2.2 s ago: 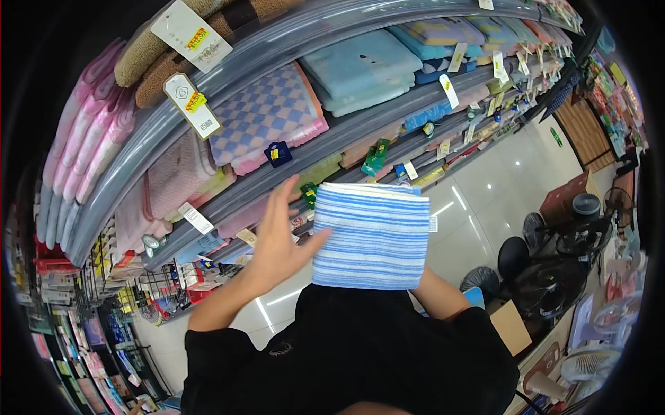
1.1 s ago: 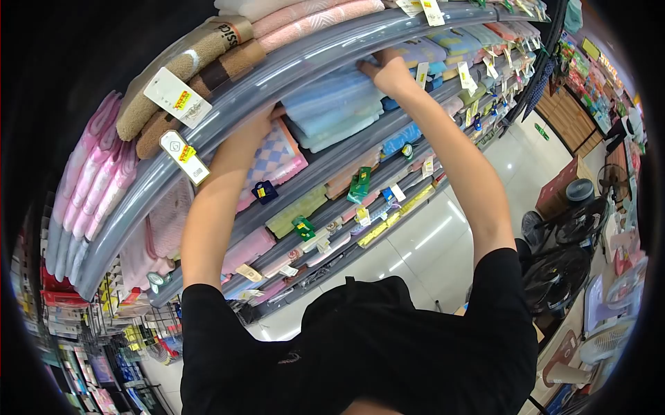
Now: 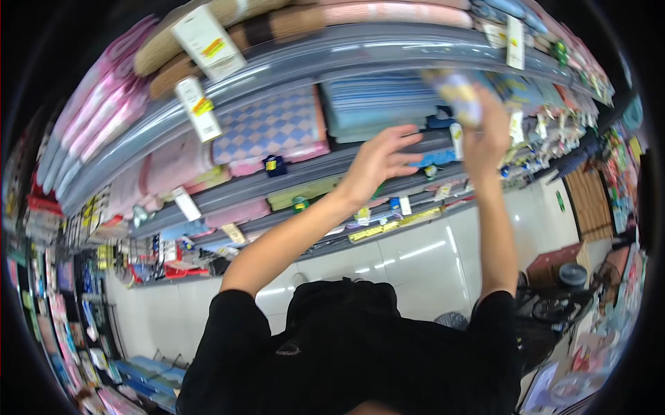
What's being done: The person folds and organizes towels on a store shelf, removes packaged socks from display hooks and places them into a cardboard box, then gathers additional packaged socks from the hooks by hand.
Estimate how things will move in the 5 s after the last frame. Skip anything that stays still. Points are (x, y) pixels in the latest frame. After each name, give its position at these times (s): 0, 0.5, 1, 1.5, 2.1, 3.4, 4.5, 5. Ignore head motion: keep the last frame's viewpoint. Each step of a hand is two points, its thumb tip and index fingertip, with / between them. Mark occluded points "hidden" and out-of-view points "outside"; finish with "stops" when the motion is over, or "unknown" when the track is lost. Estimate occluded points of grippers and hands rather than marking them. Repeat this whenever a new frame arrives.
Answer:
purple towel with yellow stripes and bear: (455, 95) (430, 181) (482, 116) (471, 82) (477, 89) (466, 82) stops
left hand: (395, 134)/(412, 128) (375, 139)/(431, 147) (472, 88)/(468, 84) (447, 48)/(445, 41) (469, 73)/(459, 60) (484, 76)/(464, 56) (533, 111)/(534, 94) (525, 95)/(525, 79)
right hand: (469, 113)/(474, 92) (492, 215)/(505, 191) (517, 138)/(524, 126) (501, 78)/(504, 68) (515, 112)/(517, 98) (515, 241)/(511, 233) (500, 258)/(494, 247) (529, 181)/(527, 173)

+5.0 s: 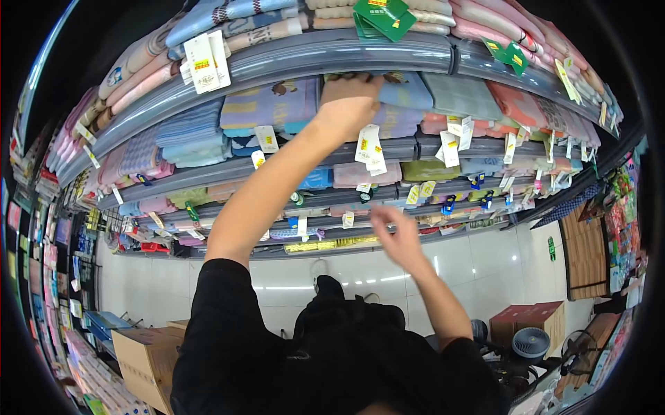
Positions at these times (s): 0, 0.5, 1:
blue towels with yellow stripes and bear: (387, 91) (366, 94) (357, 92)
left hand: (371, 103)/(377, 80) (330, 204)/(329, 189) (323, 196)/(327, 184)
right hand: (375, 225)/(374, 213) (379, 122)/(379, 93) (362, 106)/(357, 79)

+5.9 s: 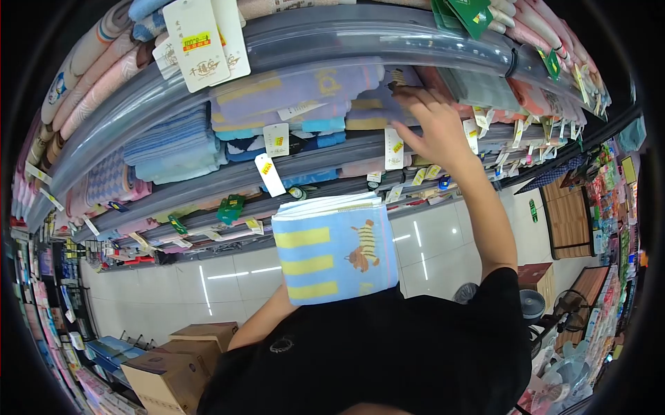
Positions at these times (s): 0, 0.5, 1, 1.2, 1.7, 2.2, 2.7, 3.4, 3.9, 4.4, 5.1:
blue towels with yellow stripes and bear: hidden hidden (376, 232) (389, 238) (402, 207) (402, 149) hidden hidden hidden hidden hidden
pair of purple towels with yellow stripes: (382, 106) (392, 98) (406, 133) (447, 178) (449, 154) (416, 105) (405, 96) (403, 97) (388, 128) stops
purple towel with yellow stripes and bear: (301, 83) (301, 83) (301, 83) (301, 83) (301, 83) (301, 83) (301, 83) (301, 83) (301, 83) (289, 86) (332, 86)
right hand: (398, 124)/(401, 96) (389, 111)/(373, 87) (452, 148)/(449, 123) (472, 208)/(480, 180) (488, 176)/(487, 156) (441, 115)/(449, 96) (425, 91)/(440, 67) (427, 123)/(423, 96) (427, 126)/(422, 98) (358, 63)/(363, 69) (374, 51)/(372, 44)

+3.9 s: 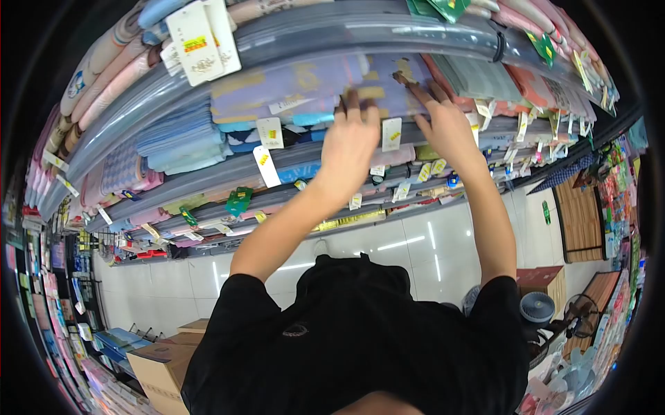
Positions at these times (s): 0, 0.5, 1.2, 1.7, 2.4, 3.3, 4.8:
purple towel with yellow stripes and bear: (289, 79) (284, 81) (324, 82) (403, 75) (381, 76) (384, 94) (384, 94)
purple towel with yellow stripes and tag: (281, 103) (281, 103) (281, 103) (281, 103) (281, 103) (283, 71) (388, 65)
left hand: (351, 139)/(365, 107) (210, 102)/(219, 98) (270, 74)/(271, 79) (388, 59)/(378, 48) (244, 101)/(231, 77) (228, 55)/(215, 36) (348, 57)/(339, 27)
right hand: (421, 116)/(416, 89) (346, 57)/(354, 62) (362, 45)/(363, 39) (424, 63)/(433, 41) (386, 66)/(395, 47) (336, 32)/(334, 32) (428, 52)/(428, 46)

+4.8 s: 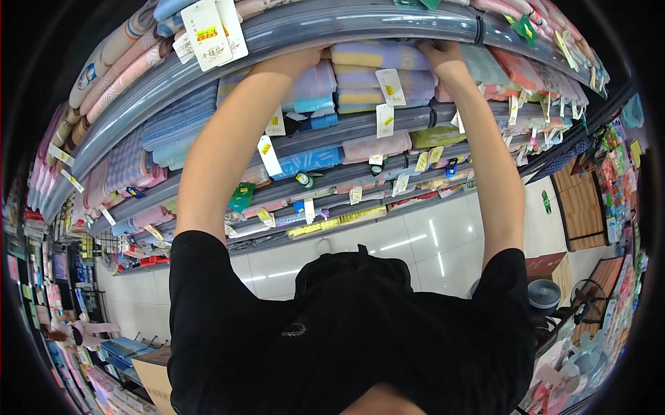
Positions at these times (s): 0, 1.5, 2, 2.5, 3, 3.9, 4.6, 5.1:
open cardboard box: hidden hidden hidden hidden hidden outside (251, 414) (245, 412)
left hand: (342, 49)/(333, 23) (355, 80)/(369, 61) (276, 106)/(274, 69) (277, 120)/(267, 82) (352, 223)/(377, 220) (269, 338)/(255, 336) (256, 358)/(249, 361) (255, 367)/(242, 365)
right hand: (416, 42)/(416, 37) (426, 88)/(427, 64) (412, 98)/(406, 59) (415, 102)/(412, 68) (356, 267)/(352, 236) (319, 284)/(322, 283) (275, 285)/(279, 282) (258, 258)/(262, 256)

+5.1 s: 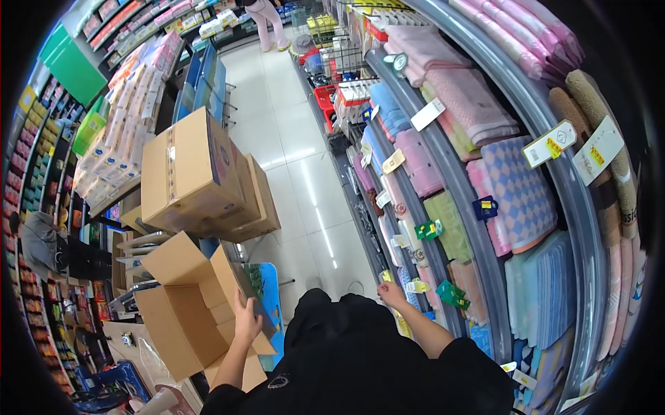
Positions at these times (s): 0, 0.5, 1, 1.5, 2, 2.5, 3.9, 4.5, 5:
open cardboard box: (197, 311) (189, 286) (179, 236) hidden hidden hidden hidden hidden hidden
left hand: (259, 316)/(255, 300) (256, 276)/(244, 255) (211, 157)/(206, 143) (209, 103)/(205, 97) (212, 101)/(210, 104) (212, 109)/(210, 108) (266, 132)/(259, 132) (264, 129)/(258, 130) (267, 124)/(260, 127)
right hand: (378, 289)/(379, 290) (362, 250)/(362, 252) (331, 185)/(331, 188) (336, 176)/(334, 180) (321, 127)/(319, 130) (309, 132)/(309, 136) (281, 139)/(297, 135) (283, 135)/(295, 133) (285, 133)/(296, 132)

